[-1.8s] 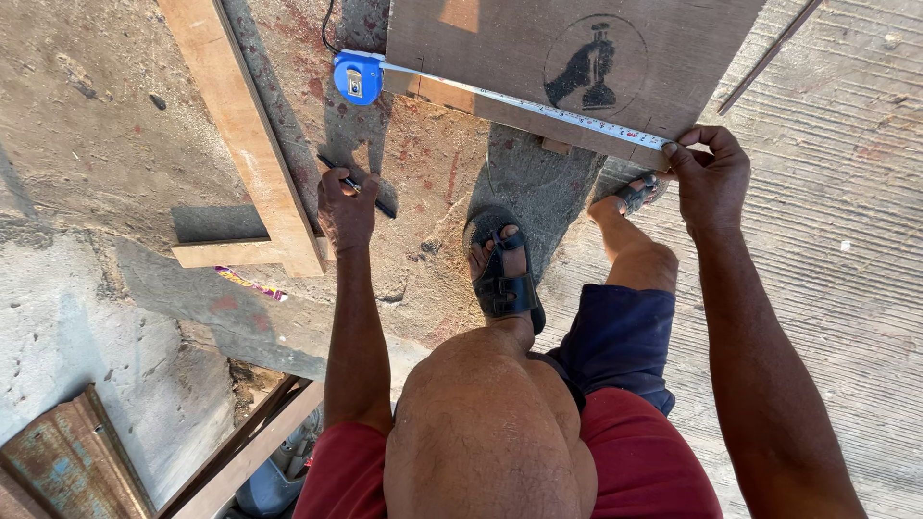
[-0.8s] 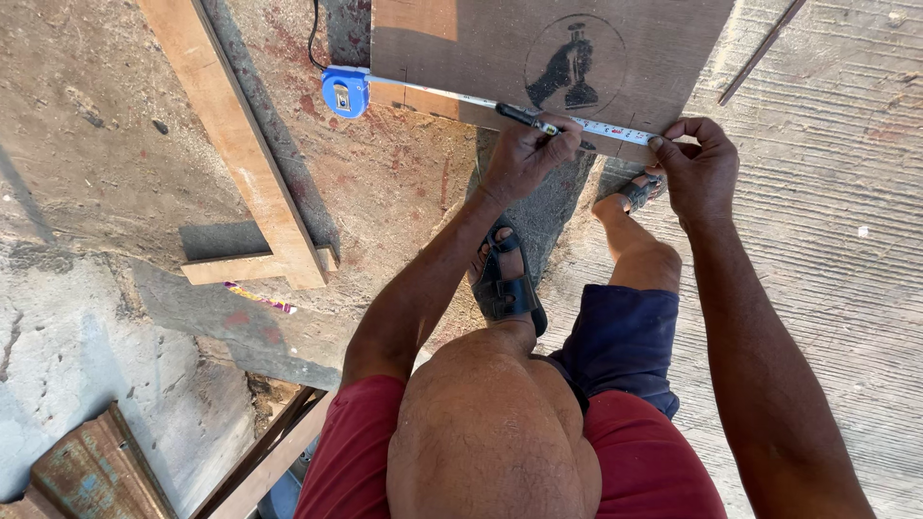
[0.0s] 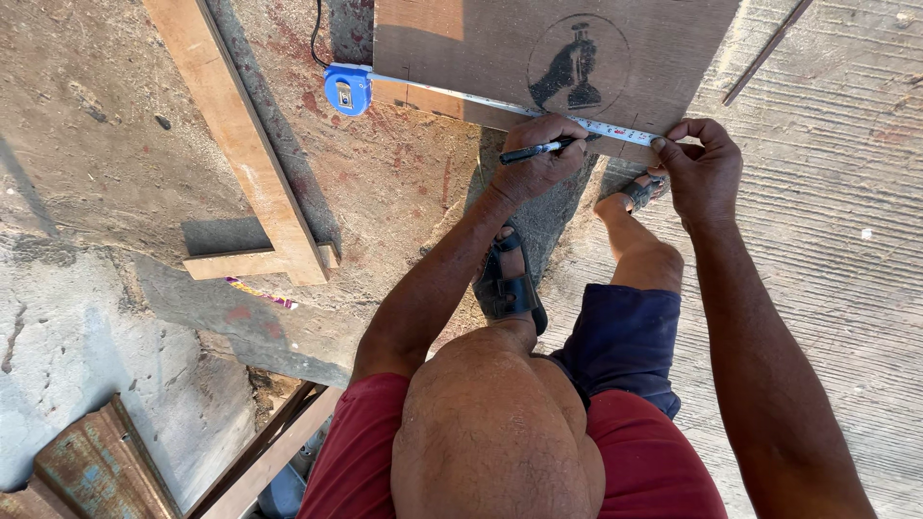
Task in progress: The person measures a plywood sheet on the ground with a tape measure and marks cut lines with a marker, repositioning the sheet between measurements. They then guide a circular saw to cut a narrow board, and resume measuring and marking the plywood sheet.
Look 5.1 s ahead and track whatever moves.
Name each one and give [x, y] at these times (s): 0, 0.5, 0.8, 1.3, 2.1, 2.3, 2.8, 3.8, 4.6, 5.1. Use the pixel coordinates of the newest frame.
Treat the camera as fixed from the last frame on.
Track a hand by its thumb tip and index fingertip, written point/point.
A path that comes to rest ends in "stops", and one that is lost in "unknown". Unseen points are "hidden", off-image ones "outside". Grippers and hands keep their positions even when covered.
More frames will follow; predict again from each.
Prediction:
black marker pen: [548, 147] [547, 147] [547, 148] [545, 148] [546, 147] [544, 148] [546, 146] [545, 143] [505, 121] [501, 120]
left hand: [583, 143]/[583, 131] [584, 144]/[583, 131] [583, 143]/[583, 131] [584, 143]/[581, 132] [581, 143]/[580, 134] [582, 144]/[580, 135] [579, 143]/[579, 134] [580, 143]/[578, 136] [532, 118]/[529, 91] [516, 107]/[526, 90]

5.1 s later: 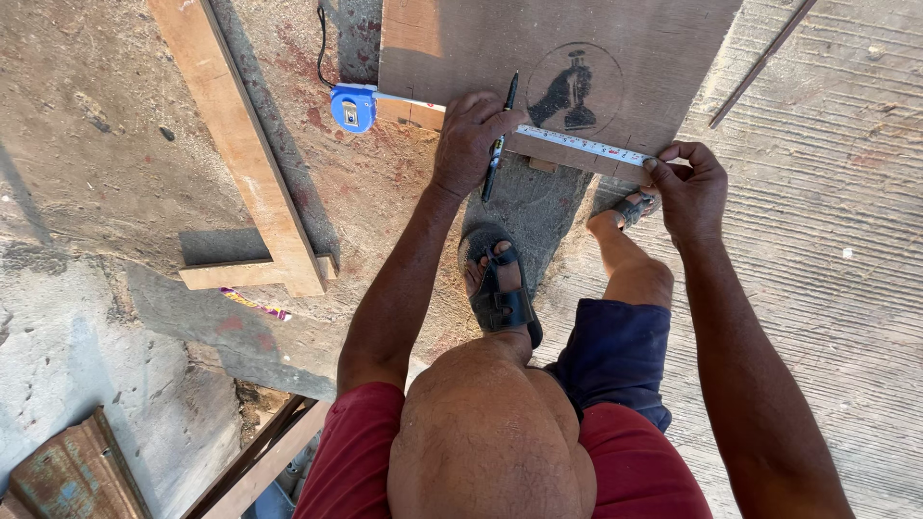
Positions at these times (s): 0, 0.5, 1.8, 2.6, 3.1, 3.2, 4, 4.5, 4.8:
blue tape measure: [352, 108] [367, 194] [384, 237] hidden hidden hidden [372, 240] stops
black marker pen: [499, 140] [441, 215] [364, 226] [370, 204] [379, 195] stops
wooden T-square guide: [228, 114] [228, 114] [228, 114] [228, 114] [228, 114] [228, 114] [302, 80] [597, 19] [595, 36]
left hand: [513, 128]/[523, 113] [453, 197]/[463, 191] [378, 208]/[359, 199] [382, 185]/[370, 177] [377, 193]/[373, 168] [373, 197]/[359, 169] [359, 254]/[287, 211] [571, 158]/[528, 78] [534, 207]/[523, 139]
right hand: [650, 161]/[661, 154] [671, 152]/[670, 132] [642, 163]/[642, 145] [632, 171]/[630, 161] [618, 188]/[624, 169] [613, 191]/[619, 172] [633, 167]/[657, 133] [623, 164]/[659, 127] [621, 164]/[643, 133]

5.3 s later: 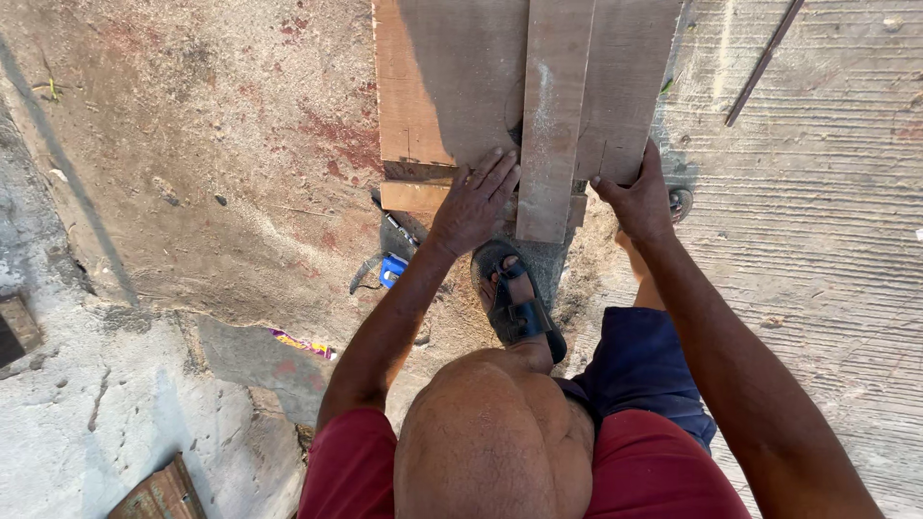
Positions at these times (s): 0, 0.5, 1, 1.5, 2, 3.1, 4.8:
wooden T-square guide: [557, 65] [562, 65] [562, 67] [566, 70] [566, 73] [564, 63] outside
left hand: [501, 214]/[516, 164] [501, 200]/[516, 156] [500, 209]/[519, 159] [502, 211]/[521, 162] [506, 209]/[523, 162] [510, 169]/[488, 105] unknown
right hand: [594, 181]/[638, 133] [584, 188]/[637, 136] [586, 192]/[643, 138] [587, 194]/[646, 140] [589, 193]/[640, 139] [600, 188]/[639, 129] [504, 301]/[488, 279]

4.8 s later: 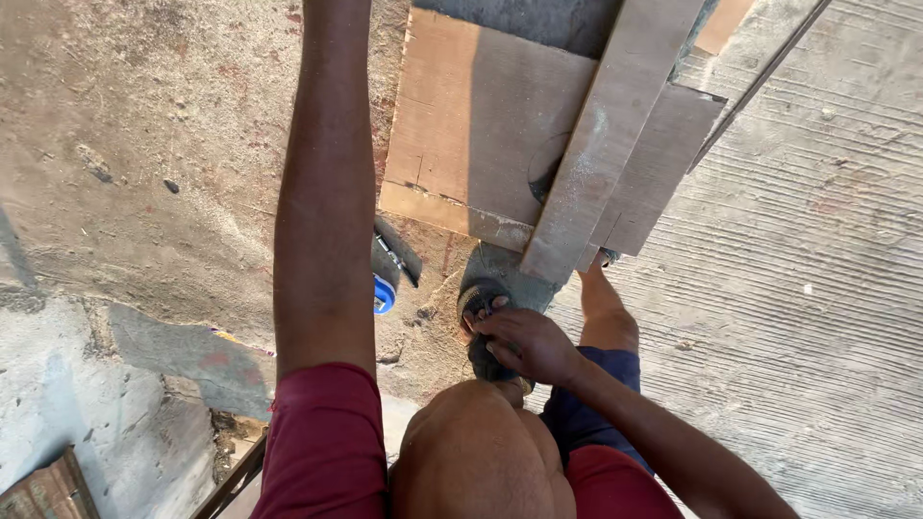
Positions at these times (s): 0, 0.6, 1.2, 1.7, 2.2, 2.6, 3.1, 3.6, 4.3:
teal circular saw with wooden base: hidden hidden outside outside outside [222, 156] [394, 268] [491, 242] [703, 307]
orange power cord: hidden hidden outside outside outside [759, 22] outside [602, 5] [401, 160]
right hand: [493, 348]/[481, 325] [528, 354]/[522, 330] [544, 349]/[539, 322] [530, 333]/[525, 306] [585, 319]/[581, 288] [649, 187]/[617, 168] outside unknown

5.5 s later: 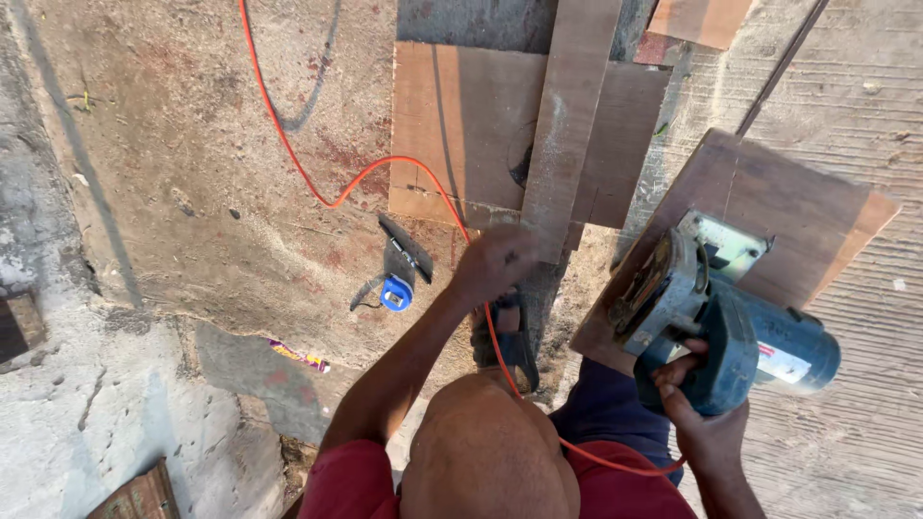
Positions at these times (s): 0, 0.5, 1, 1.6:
teal circular saw with wooden base: [714, 320] [673, 325] [642, 317] [637, 316]
left hand: [532, 262]/[530, 243] [594, 111]/[545, 41] [593, 108]/[549, 46] [600, 106]/[556, 52]
right hand: [666, 385]/[691, 341] [631, 397]/[647, 355] [605, 392]/[616, 352] [599, 386]/[613, 351]

